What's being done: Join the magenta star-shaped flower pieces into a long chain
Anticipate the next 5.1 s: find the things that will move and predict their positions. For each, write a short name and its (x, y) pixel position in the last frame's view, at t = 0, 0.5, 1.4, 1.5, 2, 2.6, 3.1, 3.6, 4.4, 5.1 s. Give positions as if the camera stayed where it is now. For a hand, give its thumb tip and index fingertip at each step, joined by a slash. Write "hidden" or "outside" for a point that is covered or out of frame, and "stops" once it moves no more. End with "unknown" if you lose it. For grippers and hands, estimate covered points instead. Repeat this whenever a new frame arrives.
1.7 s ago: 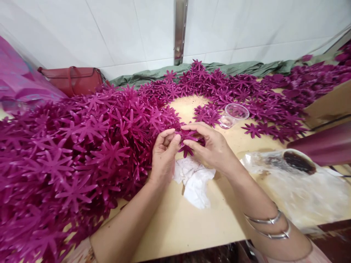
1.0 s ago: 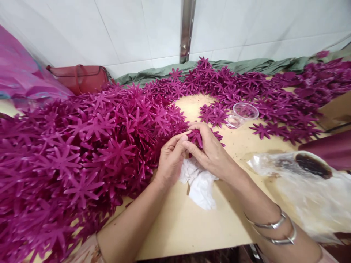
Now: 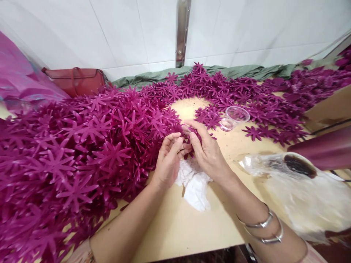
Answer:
stack of magenta star-shaped flower pieces: (193, 134) (210, 133) (185, 136) (185, 136) (186, 137) (184, 136) (185, 137) (181, 138) (189, 132) (203, 129)
left hand: (184, 138)/(179, 135) (188, 139)/(184, 138) (185, 138)/(181, 136) (185, 139)/(181, 137) (184, 139)/(179, 140) (183, 138)/(180, 140) (178, 135)/(180, 138) (177, 137)/(175, 142) (181, 138)/(180, 134) (183, 139)/(178, 138)
right hand: (192, 134)/(184, 127) (205, 125)/(202, 134) (184, 138)/(186, 133) (185, 138)/(187, 135) (186, 138)/(188, 134) (188, 138)/(189, 139) (189, 141)/(189, 145) (185, 142)/(183, 142) (191, 134)/(195, 130) (196, 131)/(202, 125)

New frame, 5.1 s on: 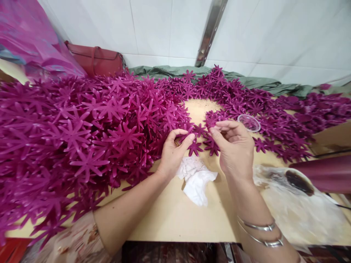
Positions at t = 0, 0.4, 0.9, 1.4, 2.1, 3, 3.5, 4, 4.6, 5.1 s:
stack of magenta star-shaped flower pieces: (215, 129) (197, 132) (217, 125) (215, 129) (199, 131) (197, 133) (201, 135) (212, 127) stops
left hand: (194, 135)/(188, 133) (195, 137)/(194, 135) (191, 134)/(189, 137) (187, 133)/(186, 133) (191, 134)/(190, 132) (197, 140)/(198, 138) (188, 134)/(189, 137) (190, 138)/(191, 130) (192, 137)/(190, 130) (188, 135)/(188, 129)
right hand: (208, 130)/(215, 126) (196, 138)/(200, 129) (220, 128)/(226, 125) (215, 129)/(217, 124) (203, 132)/(203, 133) (196, 137)/(202, 144) (206, 129)/(212, 139) (211, 131)/(220, 124) (213, 128)/(215, 121) (212, 130)/(210, 125)

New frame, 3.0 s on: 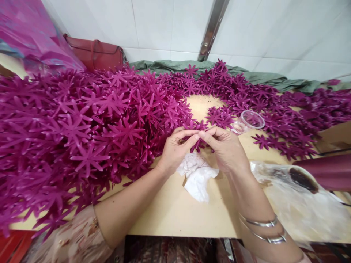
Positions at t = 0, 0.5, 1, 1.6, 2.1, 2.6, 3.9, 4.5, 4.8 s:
stack of magenta star-shaped flower pieces: (200, 129) (204, 131) (214, 123) (213, 122) (215, 123) (197, 131) (214, 124) (203, 129) (208, 128)
left hand: (199, 136)/(200, 134) (190, 130)/(190, 133) (192, 134)/(193, 126) (193, 133)/(191, 126) (190, 131)/(190, 125) (196, 133)/(189, 123) (188, 132)/(182, 122) (198, 134)/(191, 121) (197, 136)/(196, 135)
right hand: (198, 132)/(204, 140) (209, 125)/(214, 135) (214, 127)/(223, 120) (216, 124)/(217, 117) (214, 126)/(212, 121) (200, 131)/(203, 129) (219, 120)/(217, 133) (209, 123)/(214, 137) (215, 121)/(219, 139)

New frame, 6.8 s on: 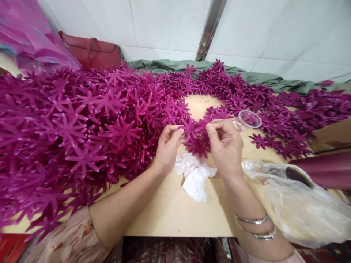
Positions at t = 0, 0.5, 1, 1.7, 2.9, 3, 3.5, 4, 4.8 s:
stack of magenta star-shaped flower pieces: (206, 127) (217, 120) (212, 125) (196, 129) (194, 130) (197, 132) (213, 122) (212, 122) (201, 129)
left hand: (187, 128)/(181, 131) (184, 125)/(178, 124) (187, 128)/(180, 123) (196, 130)/(191, 131) (194, 133)/(190, 135) (195, 133)/(190, 136) (186, 128)/(180, 131) stops
right hand: (209, 125)/(210, 131) (227, 115)/(218, 125) (217, 127)/(216, 118) (200, 130)/(199, 134) (200, 130)/(199, 134) (204, 128)/(203, 132) (218, 122)/(226, 120) (214, 124)/(215, 119) (206, 125)/(206, 130)

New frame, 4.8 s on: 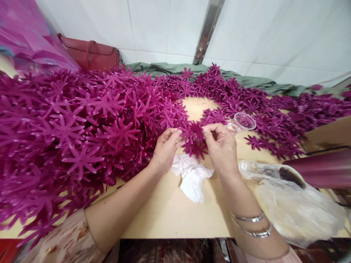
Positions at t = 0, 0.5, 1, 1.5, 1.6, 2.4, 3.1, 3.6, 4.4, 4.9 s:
stack of magenta star-shaped flower pieces: (197, 131) (210, 122) (196, 128) (196, 131) (195, 132) (209, 125) (194, 131) (207, 128) (194, 130) (213, 124)
left hand: (185, 129)/(178, 133) (174, 126)/(173, 125) (194, 134)/(191, 129) (196, 136)/(191, 127) (196, 136)/(191, 131) (187, 130)/(184, 134) (192, 133)/(188, 130) (186, 131)/(184, 133) (193, 134)/(190, 129) (187, 132)/(187, 133)
right hand: (202, 127)/(202, 132) (230, 117)/(216, 125) (197, 130)/(201, 133) (194, 131)/(201, 140) (194, 131)/(202, 140) (207, 125)/(213, 126) (196, 130)/(201, 135) (207, 122)/(214, 131) (194, 132)/(202, 137) (215, 120)/(218, 125)

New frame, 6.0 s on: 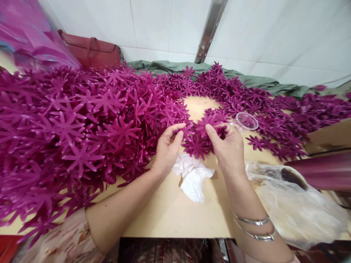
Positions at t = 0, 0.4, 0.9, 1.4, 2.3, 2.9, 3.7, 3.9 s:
stack of magenta star-shaped flower pieces: (207, 126) (192, 129) (193, 131) (195, 130) (194, 131) (192, 130) (208, 124) (206, 126)
left hand: (185, 131)/(185, 125) (192, 133)/(184, 126) (193, 133)/(187, 129) (195, 134)/(188, 124) (201, 139)/(193, 134) (197, 140)/(191, 131) (188, 134)/(185, 132) (188, 136)/(184, 130)
right hand: (206, 125)/(212, 131) (191, 132)/(196, 126) (195, 131)/(198, 132) (200, 129)/(197, 134) (200, 130)/(198, 135) (198, 130)/(199, 133) (215, 121)/(217, 123) (213, 122)/(215, 122)

